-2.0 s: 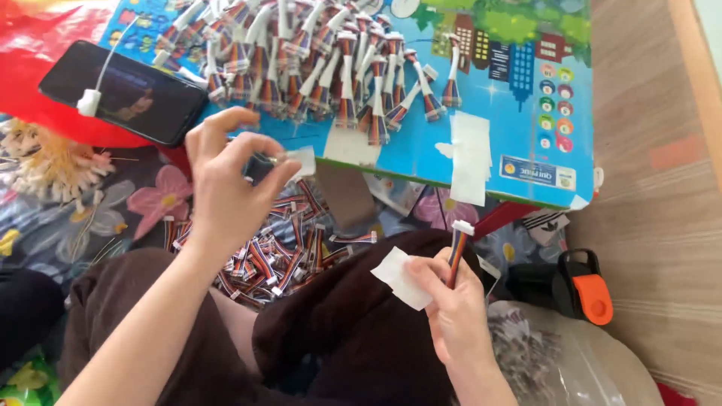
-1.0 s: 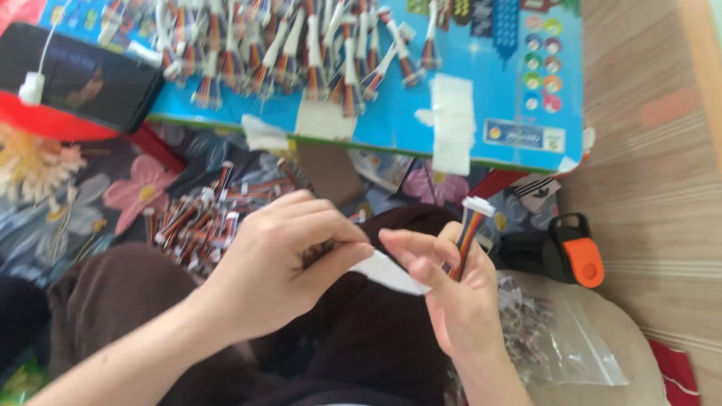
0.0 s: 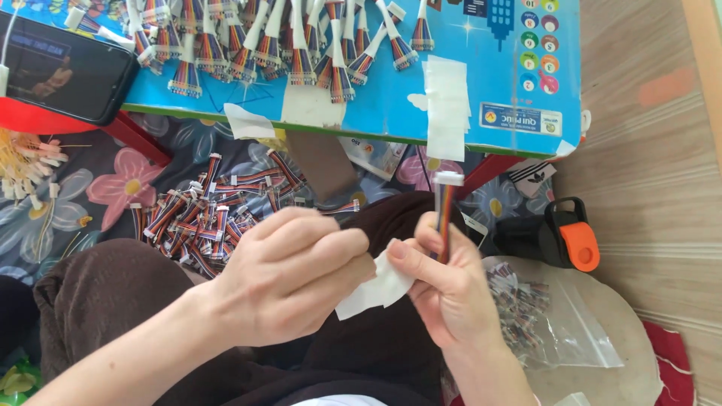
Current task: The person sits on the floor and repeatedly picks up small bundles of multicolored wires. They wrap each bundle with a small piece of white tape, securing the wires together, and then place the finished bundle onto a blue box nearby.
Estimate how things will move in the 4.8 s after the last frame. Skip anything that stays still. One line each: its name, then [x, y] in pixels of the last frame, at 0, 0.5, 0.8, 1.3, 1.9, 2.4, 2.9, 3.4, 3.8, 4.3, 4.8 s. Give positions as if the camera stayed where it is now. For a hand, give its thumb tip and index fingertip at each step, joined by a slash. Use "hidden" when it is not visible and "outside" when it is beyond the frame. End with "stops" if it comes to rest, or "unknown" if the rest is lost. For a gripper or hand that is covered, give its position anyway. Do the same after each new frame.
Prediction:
multicolored wire bundle: [444, 220] [461, 223] [460, 220] [456, 240] [466, 262] [483, 258] [497, 258] [437, 341] [434, 340] [498, 255] [512, 252]
small white tape piece: [359, 297] [299, 139] [295, 133] stops
small white tape piece: [389, 280] [393, 226] [383, 223] [368, 226] [382, 237] [385, 251] [375, 225] [374, 236] [375, 233] [365, 253] [379, 266]
small white tape piece: [395, 277] [401, 229] [393, 227] [376, 230] [391, 241] [399, 252] [383, 222] [377, 235] [377, 233] [369, 255] [399, 268]
left hand: [361, 269]/[373, 262] [304, 140]/[295, 131] [319, 127]/[276, 60] [351, 237]/[340, 238] [363, 241]/[361, 252] [331, 221]/[342, 228] [348, 255]/[360, 255] [365, 275]/[372, 266] [370, 276]/[374, 270] [356, 270]/[355, 271] [358, 278]/[359, 278]
right hand: [400, 252]/[438, 255] [426, 235]/[449, 249] [423, 237]/[445, 251] [420, 247]/[436, 260] [405, 284]/[440, 281] [417, 286]/[458, 284] [427, 262]/[466, 284] [384, 279]/[431, 313] [385, 279]/[433, 310] [420, 271]/[471, 268] [427, 256]/[482, 268]

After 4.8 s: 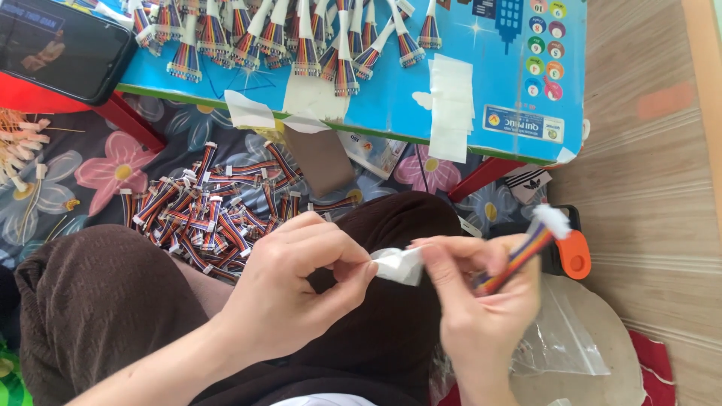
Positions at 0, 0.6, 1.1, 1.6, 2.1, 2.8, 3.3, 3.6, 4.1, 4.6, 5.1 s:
multicolored wire bundle: [520, 256] [594, 243] [505, 231] [439, 232] [458, 241] [374, 256] [385, 264] [380, 249] [376, 251] [359, 269] [361, 290]
small white tape piece: [387, 264] [371, 125] [356, 128] stops
small white tape piece: [406, 266] [485, 220] [407, 258] [346, 254] [375, 254] [388, 165] [362, 234] [375, 267] [365, 261] [363, 249] [357, 290]
left hand: [365, 275]/[366, 274] [374, 127]/[362, 102] [412, 249]/[420, 212] [336, 245]/[331, 239] [360, 343]/[366, 234] [366, 267]/[366, 180] [338, 253]/[338, 230] [369, 275]/[359, 270] [365, 272]/[349, 264] [331, 261]/[343, 288] [345, 312]/[338, 310]
right hand: [433, 256]/[490, 271] [515, 237]/[563, 249] [443, 259]/[480, 253] [438, 240]/[429, 260] [447, 252]/[431, 260] [382, 281]/[361, 281] [392, 275]/[380, 260] [387, 291]/[383, 256] [386, 293]/[381, 261] [374, 292]/[381, 282] [367, 308]/[364, 289]

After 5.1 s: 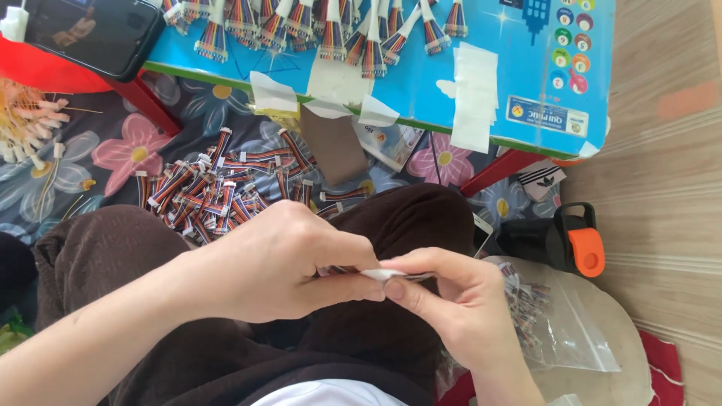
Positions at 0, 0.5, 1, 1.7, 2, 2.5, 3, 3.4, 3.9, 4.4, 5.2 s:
multicolored wire bundle: [386, 274] [377, 274] [367, 277] hidden hidden hidden hidden hidden hidden hidden hidden
multicolored wire bundle: hidden hidden hidden hidden hidden [353, 218] [388, 278] [496, 225] [590, 116] [574, 101] [568, 99]
left hand: [373, 293]/[366, 291] [362, 281]/[366, 271] [370, 287]/[350, 278] outside [278, 209]/[274, 199] [338, 277]/[335, 261] [391, 282]/[384, 283] [456, 83]/[454, 79] [473, 76]/[470, 72] [490, 82]/[489, 90] [491, 94]/[489, 91]
right hand: [389, 293]/[386, 274] [387, 295]/[385, 275] [379, 295]/[369, 275] [423, 234]/[411, 198] [422, 224]/[405, 200] [361, 233]/[336, 228] [393, 291]/[375, 296] [497, 243]/[478, 234] [577, 144]/[573, 127] [567, 120]/[559, 112] [561, 120]/[557, 110]

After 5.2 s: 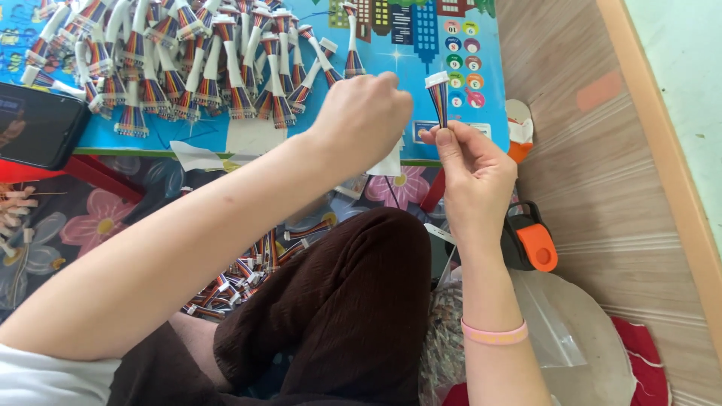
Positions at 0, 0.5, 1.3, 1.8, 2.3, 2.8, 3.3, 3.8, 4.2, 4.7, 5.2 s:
multicolored wire bundle: [441, 114] [441, 114] [439, 118] [423, 193] [350, 207] [333, 198] [314, 249] [317, 271] [314, 272] [304, 279] [313, 274]
small white tape piece: hidden hidden [311, 9] [361, 181] [360, 226] [342, 206] [333, 221] [334, 265] [332, 269] [321, 276] [332, 271]
left hand: [389, 118]/[387, 115] [343, 60]/[342, 59] outside/[298, 8] [375, 234]/[352, 154] [345, 235]/[339, 241] [332, 215]/[315, 220] [297, 282]/[327, 256] [297, 289]/[291, 285] [289, 271]/[287, 275] [294, 285]/[282, 276] [296, 299]/[311, 273]
right hand: [439, 134]/[437, 125] [439, 137]/[434, 126] [441, 140]/[439, 128] [426, 212]/[414, 215] [364, 241]/[359, 214] [361, 243]/[364, 221] [340, 271]/[344, 262] [338, 284]/[328, 265] [334, 290]/[331, 271] [324, 286]/[316, 272] [335, 275]/[319, 272]

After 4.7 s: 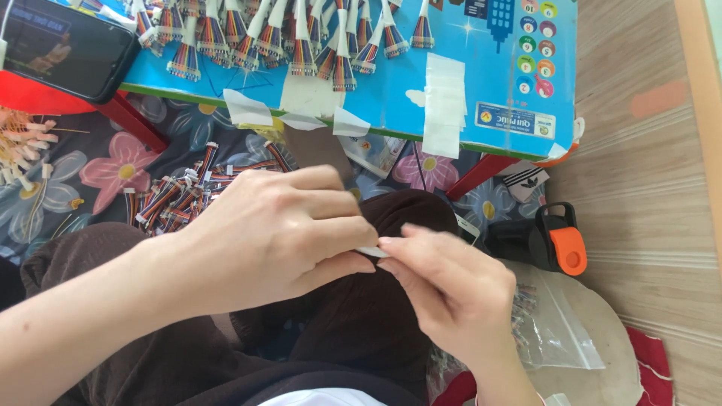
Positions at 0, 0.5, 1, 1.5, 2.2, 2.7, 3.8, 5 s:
multicolored wire bundle: hidden hidden hidden hidden hidden hidden [338, 235] [544, 73]
left hand: [369, 256]/[357, 245] [374, 270]/[394, 246] outside outside outside [250, 182]/[247, 183] [333, 252]/[342, 232] [468, 93]/[459, 102]
right hand: [388, 262]/[387, 247] [401, 252]/[380, 246] [416, 228]/[405, 198] [395, 236]/[382, 212] [402, 244]/[389, 219] [393, 235]/[386, 222] [354, 250]/[346, 245] [543, 86]/[532, 85]

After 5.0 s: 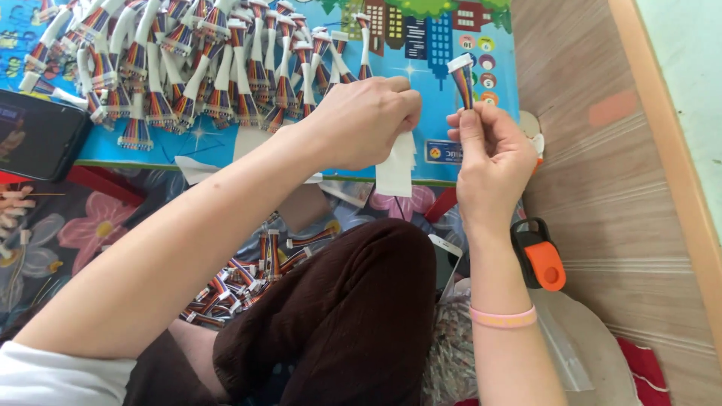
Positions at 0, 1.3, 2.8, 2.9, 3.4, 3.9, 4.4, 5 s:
multicolored wire bundle: [466, 99] [464, 96] [342, 220] [341, 220] [325, 272] [327, 293] [319, 288] [315, 288]
small white tape piece: hidden [398, 204] [331, 241] [326, 232] [325, 252] [322, 295] [314, 289] hidden
left hand: [405, 124]/[398, 132] [388, 220]/[382, 220] [341, 240]/[317, 250] [346, 236]/[323, 246] [321, 297]/[337, 279] [311, 321]/[286, 312] [297, 297]/[295, 287] [312, 305]/[289, 290]
right hand: [467, 111]/[459, 111] [466, 113]/[457, 107] [362, 266]/[361, 237] [364, 269]/[364, 251] [343, 294]/[349, 285] [348, 307]/[344, 282] [339, 298]/[329, 285] [334, 293]/[322, 280]

